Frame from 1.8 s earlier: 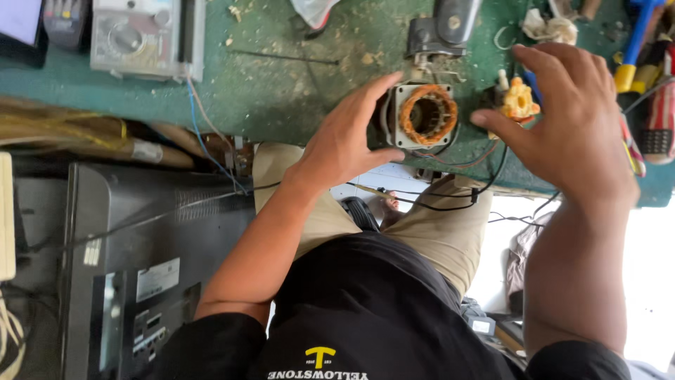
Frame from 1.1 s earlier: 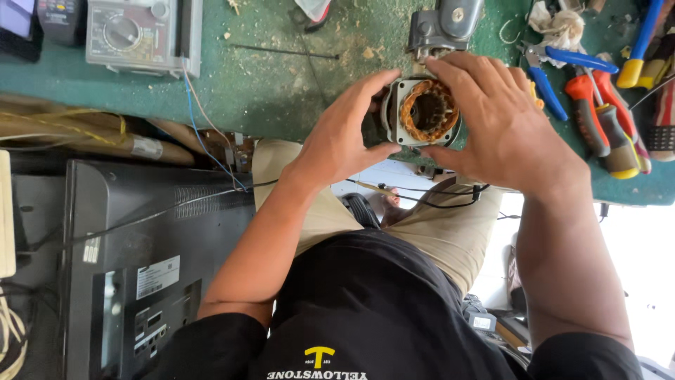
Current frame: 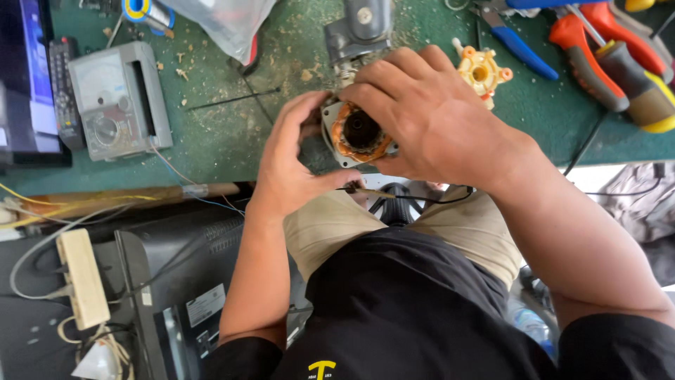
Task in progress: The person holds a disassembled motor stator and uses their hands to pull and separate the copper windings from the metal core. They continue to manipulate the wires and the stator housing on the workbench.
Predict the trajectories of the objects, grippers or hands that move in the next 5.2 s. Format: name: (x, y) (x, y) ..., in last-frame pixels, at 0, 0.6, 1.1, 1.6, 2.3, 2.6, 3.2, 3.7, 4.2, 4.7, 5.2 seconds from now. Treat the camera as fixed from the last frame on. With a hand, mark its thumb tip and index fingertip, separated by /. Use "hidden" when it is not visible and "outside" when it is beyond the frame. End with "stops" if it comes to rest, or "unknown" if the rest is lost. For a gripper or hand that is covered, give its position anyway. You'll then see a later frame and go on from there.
left hand: (359, 174)/(325, 94) (369, 163)/(336, 98) (357, 171)/(318, 98) (371, 171)/(320, 100) (383, 169)/(333, 94) (361, 169)/(327, 104) (370, 170)/(328, 110) (365, 168)/(324, 110) (392, 172)/(348, 103) (385, 187)/(325, 89) (322, 131)/(319, 153)
right hand: (365, 166)/(345, 94) (371, 163)/(347, 91) (361, 167)/(335, 96) (357, 156)/(342, 99) (352, 159)/(338, 97) (353, 162)/(333, 99) (364, 225)/(360, 146) (351, 209)/(345, 141) (365, 169)/(337, 103) (350, 193)/(351, 103) (355, 165)/(355, 108)

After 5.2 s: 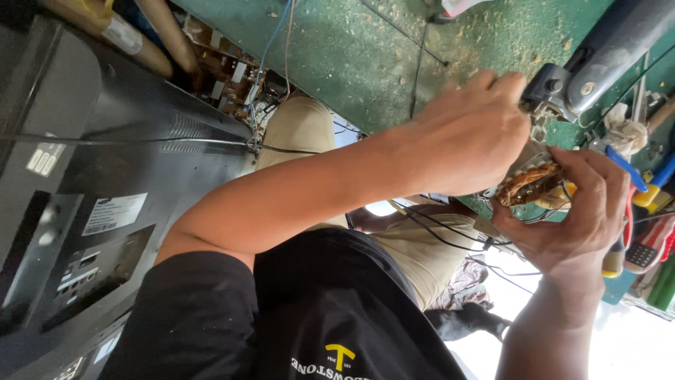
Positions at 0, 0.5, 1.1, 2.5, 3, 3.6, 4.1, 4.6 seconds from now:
motor stator with copper windings: (527, 179) (541, 184) (532, 178) (532, 183) (537, 183) (522, 170) stops
left hand: (495, 144)/(477, 159) (584, 151)/(498, 165) (562, 122)/(510, 128) (513, 198)/(510, 163) (502, 158)/(527, 148) (490, 148)/(504, 148) (482, 144)/(504, 159) (475, 148)/(508, 156)
right hand: (497, 193)/(560, 156) (508, 190)/(566, 158) (506, 197)/(569, 154) (512, 206)/(585, 162) (523, 203)/(583, 161) (502, 186)/(564, 149) (497, 197)/(554, 143) (498, 199)/(552, 142)

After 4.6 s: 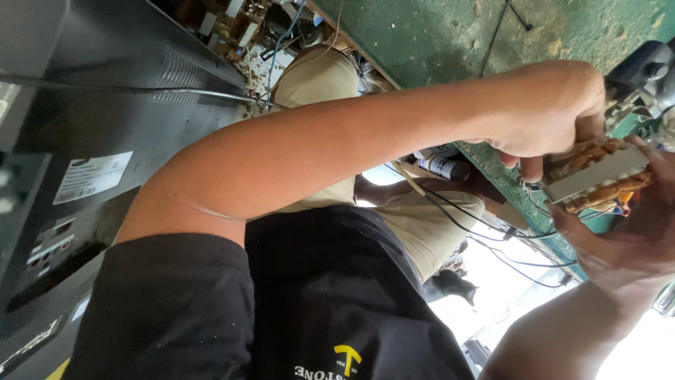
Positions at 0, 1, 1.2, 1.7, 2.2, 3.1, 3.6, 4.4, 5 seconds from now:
motor stator with copper windings: (595, 174) (621, 182) (606, 180) (584, 174) (579, 172) (582, 182) (604, 188) (575, 183) (572, 186)
left hand: (551, 143)/(587, 157) (615, 197)/(624, 159) (565, 162)/(605, 140) (567, 137)/(571, 117) (560, 132)/(563, 124) (566, 141)/(574, 133) (593, 151)/(605, 145) (563, 149)/(552, 140) (582, 170)/(602, 127)
right hand: (555, 202)/(649, 148) (575, 193)/(668, 155) (584, 202)/outside (574, 213)/outside (569, 216)/outside (565, 219)/outside (564, 201)/(658, 168) (535, 196)/(534, 159) (536, 201)/(537, 172)

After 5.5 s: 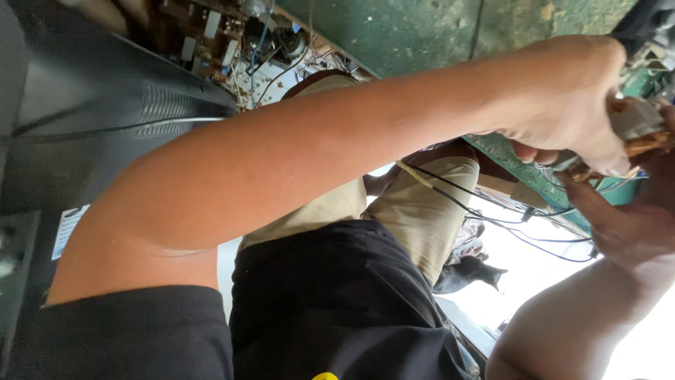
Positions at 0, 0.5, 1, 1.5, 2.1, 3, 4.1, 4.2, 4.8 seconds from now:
motor stator with copper windings: (628, 137) (656, 145) (662, 152) (623, 129) (613, 128) (605, 110) (591, 90) (590, 88) (587, 79)
left hand: (607, 169)/(594, 93) outside/(648, 134) (654, 156)/(613, 143) (631, 133)/(590, 123) (621, 135)/(586, 116) (603, 114)/(564, 106) (593, 98)/(571, 77) (596, 97)/(570, 71) (590, 89)/(563, 65)
right hand: (568, 168)/(632, 119) (603, 149)/outside (617, 169)/outside (593, 191)/(619, 196) (581, 172)/(576, 195) (572, 169)/(558, 193) (566, 159)/(565, 167) (566, 160)/(561, 168) (545, 152)/(539, 166)

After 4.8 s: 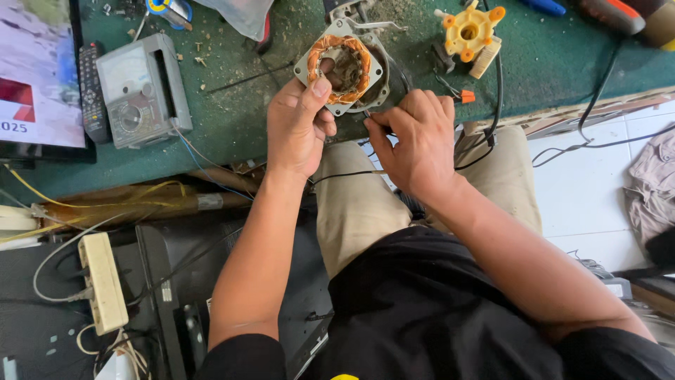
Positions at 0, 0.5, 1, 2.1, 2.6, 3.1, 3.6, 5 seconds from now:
motor stator with copper windings: (339, 69) (340, 66) (339, 69) (331, 63) (323, 61) (316, 55) (310, 53) (323, 79)
left hand: (325, 82)/(332, 70) (325, 79)/(331, 67) (324, 79)/(330, 74) (317, 77)/(324, 72) (306, 70)/(310, 71) (300, 65)/(301, 72) (293, 68)/(294, 70) (315, 101)/(316, 69)
right hand: (369, 118)/(381, 125) (376, 122)/(386, 108) (368, 112)/(378, 118) (373, 114)/(381, 117) (375, 114)/(380, 114) (365, 111)/(379, 118) (364, 111)/(376, 116) (351, 107)/(382, 82)

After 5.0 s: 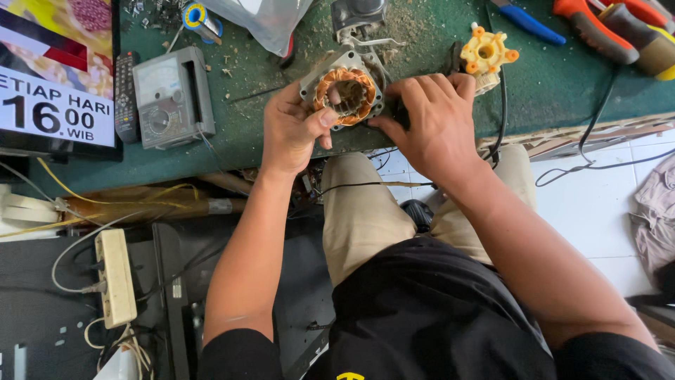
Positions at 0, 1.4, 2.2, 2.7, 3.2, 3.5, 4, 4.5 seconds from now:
motor stator with copper windings: (343, 93) (329, 76) (328, 73) (332, 74) (330, 74) (331, 74) (331, 77) (349, 96)
left hand: (335, 112)/(337, 84) (316, 88)/(321, 81) (317, 88)/(317, 81) (319, 87)/(325, 72) (318, 89)/(322, 77) (318, 88)/(324, 72) (322, 94)/(324, 78) (358, 130)/(338, 79)
right hand: (367, 119)/(396, 98) (362, 124)/(368, 107) (368, 137)/(365, 105) (386, 112)/(373, 100) (383, 109)/(374, 107) (374, 122)/(375, 104) (370, 116)/(379, 120) (369, 113)/(389, 119)

